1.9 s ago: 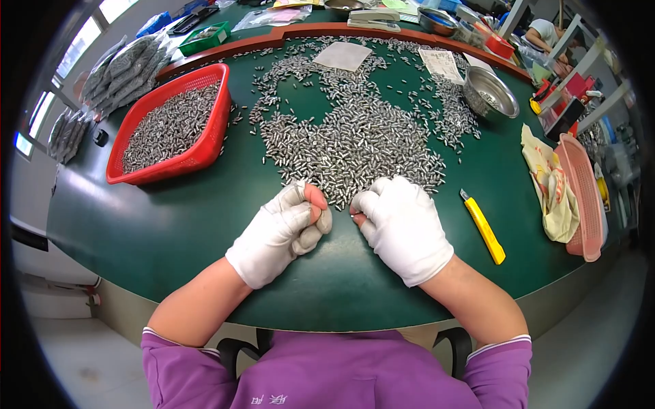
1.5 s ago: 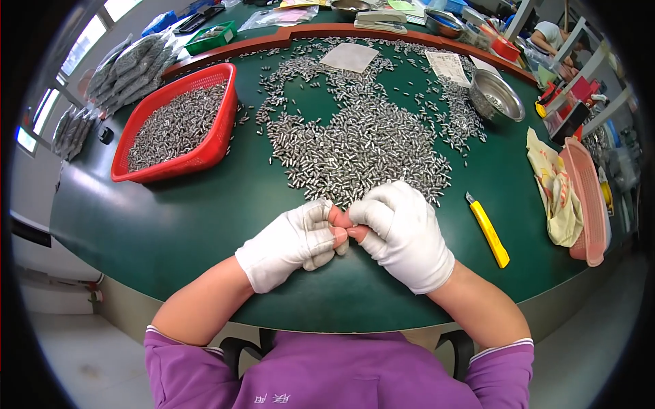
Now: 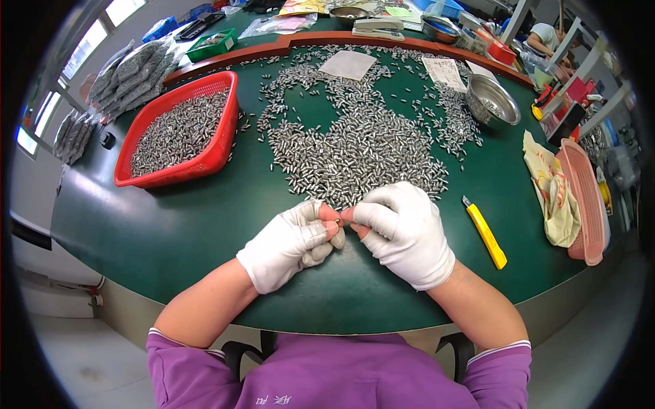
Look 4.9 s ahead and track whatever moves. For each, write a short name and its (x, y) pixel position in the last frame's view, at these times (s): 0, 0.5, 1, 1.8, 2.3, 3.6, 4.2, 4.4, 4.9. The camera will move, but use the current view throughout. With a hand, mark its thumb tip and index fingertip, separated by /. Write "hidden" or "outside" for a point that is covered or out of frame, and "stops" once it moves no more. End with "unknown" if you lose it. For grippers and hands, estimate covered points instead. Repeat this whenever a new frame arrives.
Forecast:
small silver metal piece: (340, 221) (329, 212) (334, 216) (324, 208) hidden hidden hidden hidden hidden
small silver metal piece: hidden hidden hidden (350, 230) (348, 232) (345, 223) (338, 220) stops
left hand: (332, 222)/(335, 221) (325, 211)/(336, 216) (330, 219)/(335, 214) (317, 205)/(329, 208) (340, 231)/(342, 228) (335, 223)/(342, 220) (331, 220)/(339, 224) (329, 220)/(339, 224) (334, 224)/(340, 221)
right hand: (361, 229)/(354, 216) (363, 219)/(357, 211) (357, 226)/(361, 218) (358, 234)/(359, 227) (354, 233)/(354, 221) (359, 225)/(360, 212) (356, 229)/(354, 216) (362, 221)/(360, 208) (368, 214)/(365, 202)

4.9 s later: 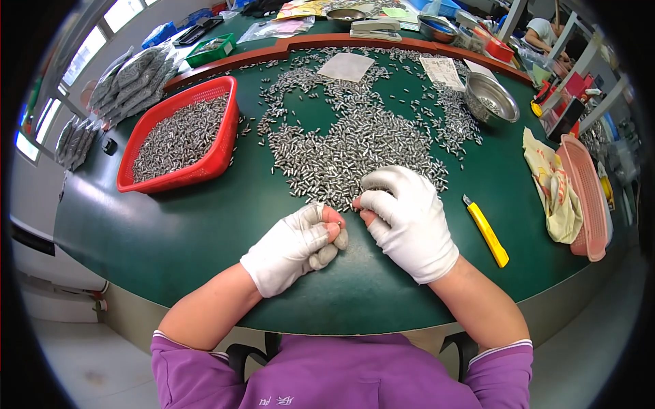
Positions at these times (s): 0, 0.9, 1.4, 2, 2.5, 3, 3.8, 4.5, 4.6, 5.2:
yellow utility knife: (486, 232) (486, 232) (486, 232) (486, 232) (486, 232) (487, 241) (373, 315) (375, 313) (378, 313) (436, 271)
small silver metal piece: (340, 224) (347, 228) (340, 225) (339, 225) (338, 224) (353, 290) (348, 290) (347, 290) (348, 289) (331, 215)
left hand: (334, 225)/(340, 222) (337, 225)/(343, 226) (336, 222)/(342, 226) (334, 223)/(344, 226) (335, 232)/(331, 229) (348, 295)/(345, 290) (333, 293)/(333, 289) (335, 293)/(335, 291) (334, 294)/(334, 291) (326, 204)/(331, 223)
right hand: (368, 215)/(365, 203) (358, 230)/(362, 214) (356, 234)/(354, 219) (372, 209)/(367, 199) (413, 190)/(416, 174) (485, 256)/(495, 245) (385, 344)/(376, 306) (387, 344)/(375, 305) (393, 339)/(378, 304) (437, 242)/(438, 222)

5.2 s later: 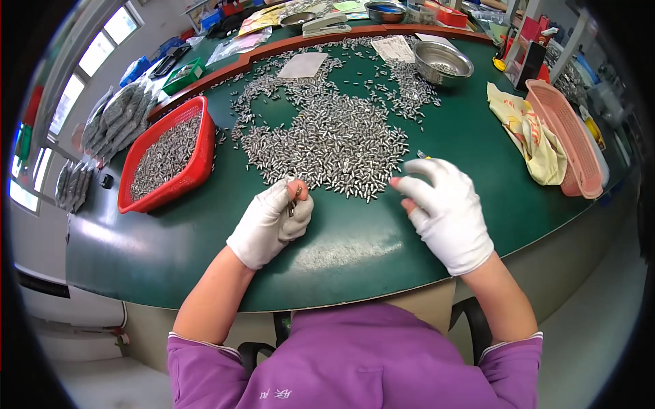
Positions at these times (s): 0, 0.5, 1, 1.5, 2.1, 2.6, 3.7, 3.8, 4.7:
yellow utility knife: (411, 230) (447, 186) (447, 186) (447, 186) (447, 186) (447, 186) (447, 186) (449, 185) (352, 290)
small silver metal piece: hidden hidden hidden (324, 211) (324, 211) (326, 212) (323, 270) stops
left hand: (290, 182)/(300, 199) (291, 194)/(296, 189) (299, 198)/(309, 195) (321, 213)/(325, 205) (319, 213)/(318, 212) (320, 213)/(319, 213) (318, 273)/(316, 268) (318, 273)/(316, 266) (318, 279)/(311, 277)
right hand: (410, 203)/(403, 183) (350, 195)/(349, 186) (350, 195)/(348, 188) (329, 214)/(330, 201) (335, 214)/(337, 206) (354, 183)/(357, 177) (455, 189)/(466, 161) (449, 200)/(461, 178) (380, 327)/(354, 283)

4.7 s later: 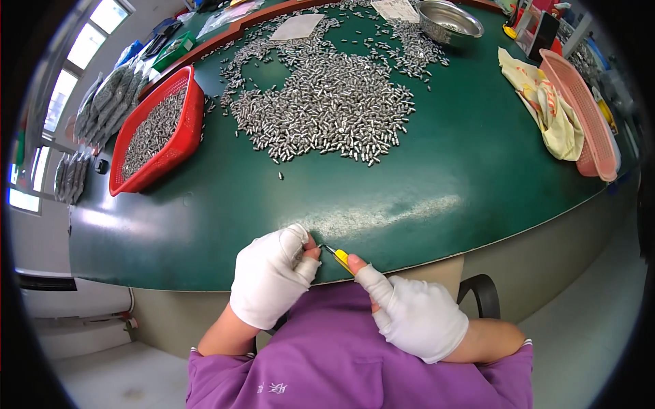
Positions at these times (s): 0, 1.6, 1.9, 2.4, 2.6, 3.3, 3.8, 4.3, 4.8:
yellow utility knife: (351, 266) (484, 147) stops
small silver metal piece: (320, 246) (352, 209) hidden hidden hidden hidden hidden hidden hidden
small silver metal piece: hidden hidden hidden hidden (285, 176) (304, 173) (292, 165) (279, 153) (275, 155)
left hand: (313, 253)/(306, 251) (349, 208)/(350, 203) (319, 192)/(327, 202) (221, 137)/(235, 167) (219, 129)/(235, 153) (302, 177)/(304, 173) (287, 166)/(295, 168) (272, 151)/(284, 160) (267, 151)/(281, 160)
right hand: (383, 307)/(353, 257) (356, 220)/(359, 203) (390, 127)/(395, 114) (350, 71)/(348, 67) (302, 169)/(299, 166) (310, 178)/(303, 162) (311, 170)/(300, 160) (324, 156)/(309, 143) (317, 160)/(308, 148)

